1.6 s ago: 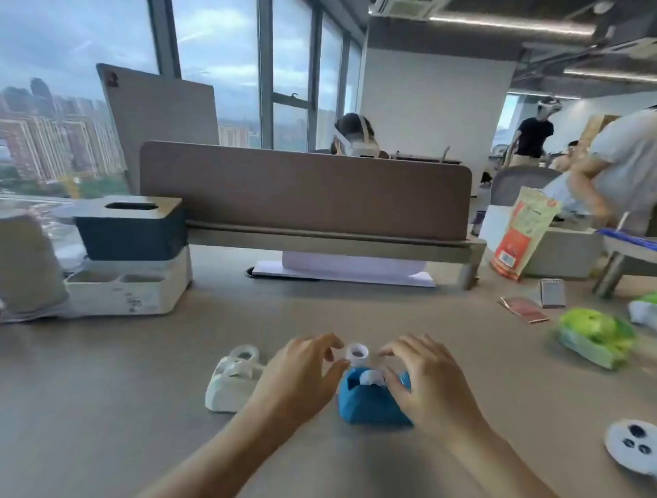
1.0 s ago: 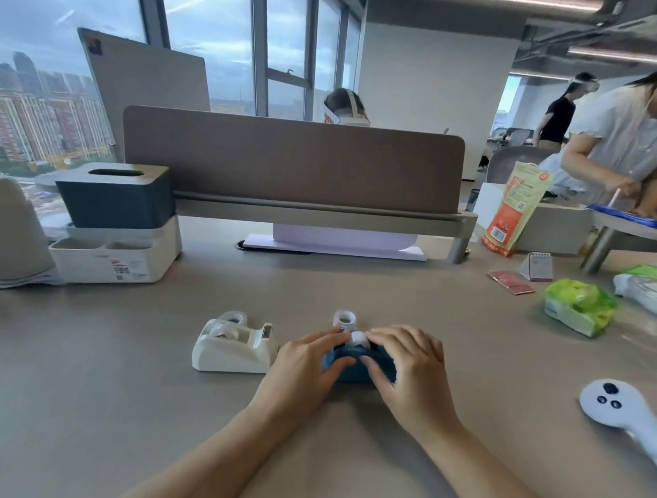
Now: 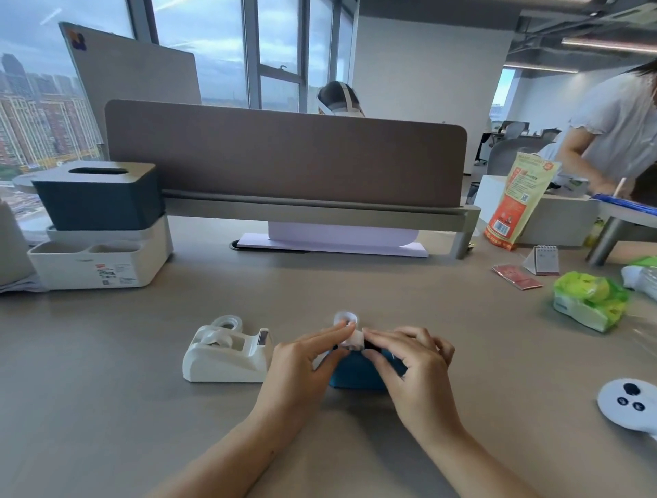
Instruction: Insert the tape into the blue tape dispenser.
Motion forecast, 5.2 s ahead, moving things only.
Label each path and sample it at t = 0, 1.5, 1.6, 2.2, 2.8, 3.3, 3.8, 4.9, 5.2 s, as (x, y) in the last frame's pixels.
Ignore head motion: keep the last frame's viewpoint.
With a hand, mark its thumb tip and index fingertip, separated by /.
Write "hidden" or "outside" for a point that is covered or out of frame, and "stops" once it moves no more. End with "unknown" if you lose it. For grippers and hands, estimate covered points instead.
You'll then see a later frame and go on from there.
empty white tape ring: (353, 339) (360, 410) stops
small white plastic spindle: (360, 340) (395, 331) (395, 333) (393, 335) (389, 336) (375, 337) (372, 339) hidden hidden
clear tape roll with printed core: (346, 319) (346, 319) (346, 319) (346, 319) (353, 311) (360, 344) (361, 344) (357, 329) (358, 335)
left hand: (343, 350)/(356, 323) (358, 418)/(373, 406) (361, 420)/(376, 408) (344, 327)/(358, 293) (357, 329)/(362, 298) (362, 364)/(366, 328) (366, 365)/(366, 328) (342, 335)/(345, 325) (346, 342)/(348, 333)
right hand: (368, 349)/(360, 331) (386, 342)/(394, 319) (386, 343)/(393, 320) (390, 340)/(389, 321) (388, 343)/(388, 326) (380, 345)/(379, 323) (378, 349)/(377, 324) (361, 345)/(361, 331) (364, 343)/(362, 325)

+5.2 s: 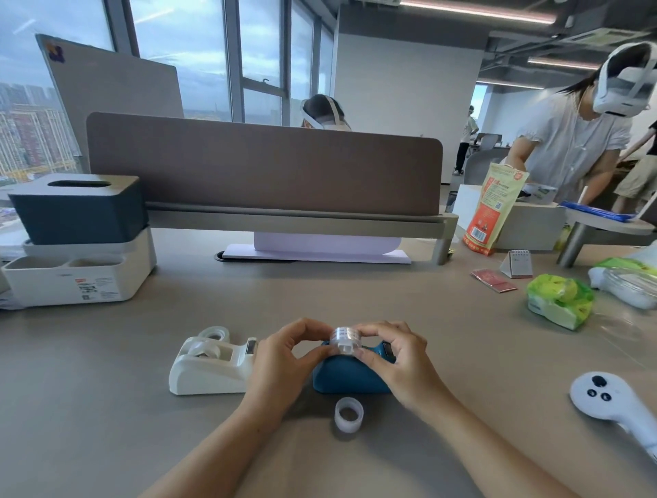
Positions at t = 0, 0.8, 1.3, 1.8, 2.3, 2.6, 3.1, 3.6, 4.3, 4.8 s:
left hand: (333, 347)/(335, 338) (330, 354)/(327, 343) (336, 365)/(336, 343) (336, 363)/(341, 341) (338, 368)/(330, 328) (338, 366)/(336, 343) (340, 368)/(342, 339) stops
right hand: (350, 348)/(348, 330) (347, 348)/(344, 337) (344, 347)/(343, 338) (346, 345)/(344, 336) (362, 349)/(362, 345) (357, 345)/(361, 341) (356, 337)/(359, 339) (367, 333)/(370, 345) (393, 335)/(397, 341) (397, 342)/(395, 348)

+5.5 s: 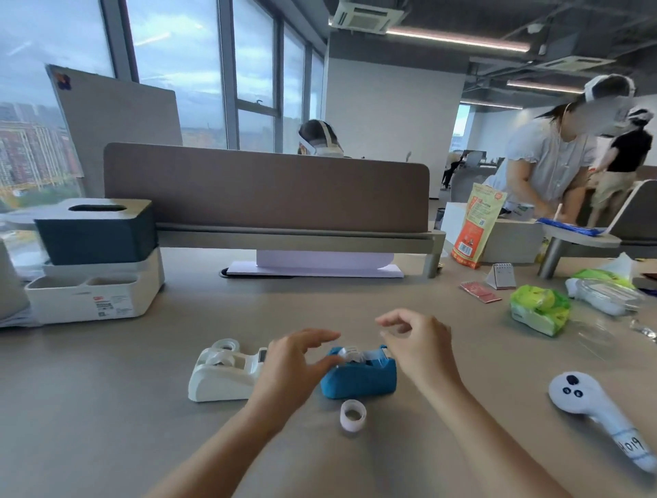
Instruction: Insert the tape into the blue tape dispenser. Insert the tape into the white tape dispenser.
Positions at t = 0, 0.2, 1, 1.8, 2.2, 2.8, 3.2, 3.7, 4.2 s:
thin white tape ring: (220, 358) (220, 358) (221, 358) (216, 352) (212, 351) (215, 358) (220, 366) (230, 432) (227, 424)
small cream plastic spindle: hidden hidden hidden (215, 355) (213, 354) (218, 358) (228, 360) (249, 342) (249, 344)
left hand: (341, 356)/(340, 333) (285, 338)/(285, 320) (207, 367)/(203, 363) (204, 365)/(204, 353) (205, 360)/(200, 345) (205, 361)/(207, 350) (209, 368)/(212, 352) (235, 418)/(236, 410) (225, 316)/(223, 306)
right hand: (382, 331)/(374, 325) (328, 327)/(321, 318) (233, 377)/(235, 362) (233, 366)/(223, 354) (226, 362)/(223, 346) (218, 371)/(218, 342) (228, 368)/(223, 347) (248, 354)/(256, 342) (245, 354)/(252, 340)

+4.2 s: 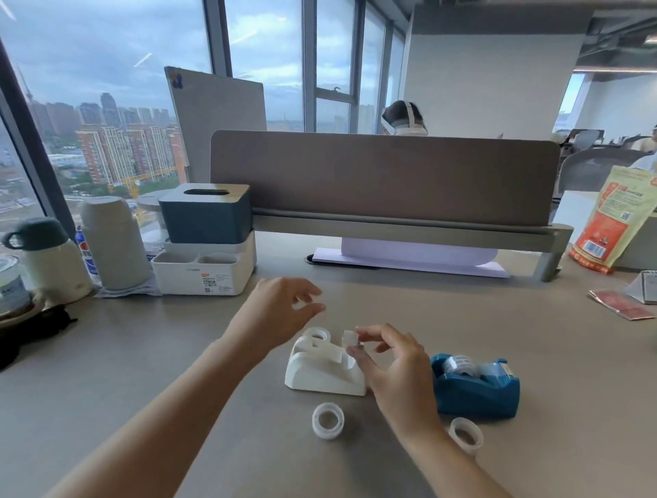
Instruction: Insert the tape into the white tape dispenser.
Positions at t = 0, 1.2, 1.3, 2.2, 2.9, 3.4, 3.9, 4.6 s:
small cream plastic spindle: (350, 339) (349, 337) (342, 340) (332, 344) (330, 345) (326, 342) (331, 343) (331, 358)
clear tape roll with white core: (317, 335) (316, 326) (314, 333) (315, 344) (313, 347) (317, 346) (325, 350) (329, 354)
left hand: (324, 305)/(321, 294) (324, 342)/(325, 308) (321, 350)/(316, 317) (320, 358)/(322, 327) (315, 354)/(322, 326) (318, 350)/(317, 332) (317, 357)/(321, 350) (313, 355)/(322, 347)
right hand: (346, 349)/(353, 334) (344, 349)/(352, 330) (337, 353)/(346, 334) (335, 354)/(339, 338) (333, 352)/(344, 344) (315, 365)/(329, 329) (321, 358)/(328, 341) (327, 358)/(327, 344)

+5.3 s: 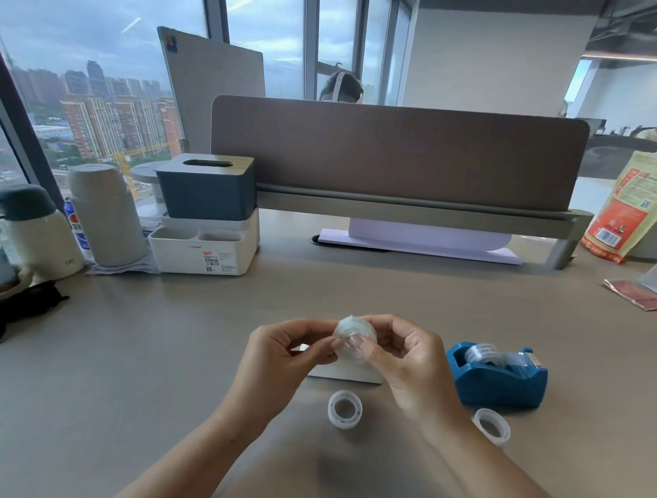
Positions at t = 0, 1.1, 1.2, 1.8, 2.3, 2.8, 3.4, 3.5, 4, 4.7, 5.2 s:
small cream plastic spindle: (354, 341) (356, 338) (356, 337) (351, 333) (347, 330) (359, 320) (348, 327) stops
clear tape roll with white core: (354, 336) (357, 334) (357, 333) (353, 330) (348, 330) (340, 325) (341, 324) (340, 325) (339, 325) (339, 326) (348, 324)
left hand: (341, 341)/(346, 326) (343, 337)/(351, 325) (342, 336)/(350, 324) (338, 334)/(346, 318) (341, 323)/(348, 313) (331, 332)/(332, 324) (340, 336)/(339, 323) (340, 338)/(343, 325) (340, 340)/(341, 325) (341, 341)/(341, 323) (336, 335)/(344, 314)
right hand: (354, 336)/(352, 323) (352, 330)/(353, 326) (353, 331)/(353, 325) (357, 328)/(347, 304) (366, 325)/(349, 313) (356, 332)/(364, 310) (354, 334)/(356, 320) (354, 335)/(354, 319) (356, 333)/(355, 319) (356, 332)/(356, 317) (357, 324)/(357, 294)

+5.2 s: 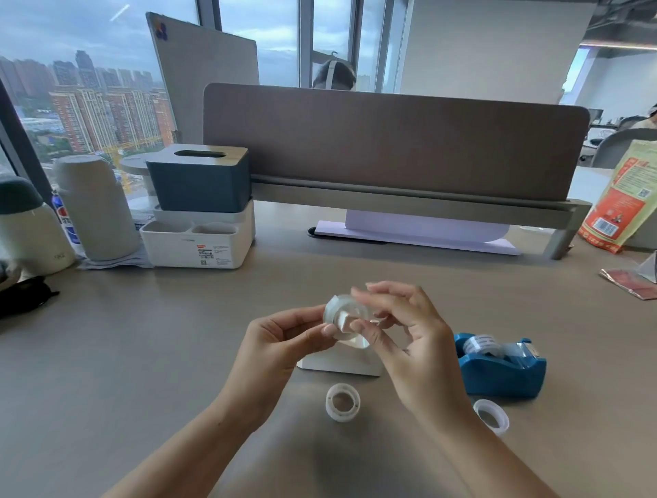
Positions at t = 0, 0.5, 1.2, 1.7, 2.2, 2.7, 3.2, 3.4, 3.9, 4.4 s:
small cream plastic spindle: (347, 322) (342, 325) (333, 306) hidden hidden hidden hidden hidden hidden hidden
clear tape roll with white core: (345, 317) (343, 321) (333, 305) (327, 313) (326, 320) (332, 321) (331, 323) (328, 324) (324, 324) (330, 324)
left hand: (333, 328)/(341, 307) (339, 339)/(340, 311) (325, 324)/(325, 288) (320, 326)/(321, 300) (331, 347)/(320, 307) (330, 347)/(328, 312) stops
right hand: (354, 317)/(354, 286) (345, 332)/(347, 315) (338, 312)/(337, 286) (327, 321)/(331, 308) (326, 324)/(330, 310) (332, 323)/(336, 307) (333, 311)/(336, 309) (331, 308)/(336, 309) (329, 306)/(334, 317) (369, 306)/(366, 315)

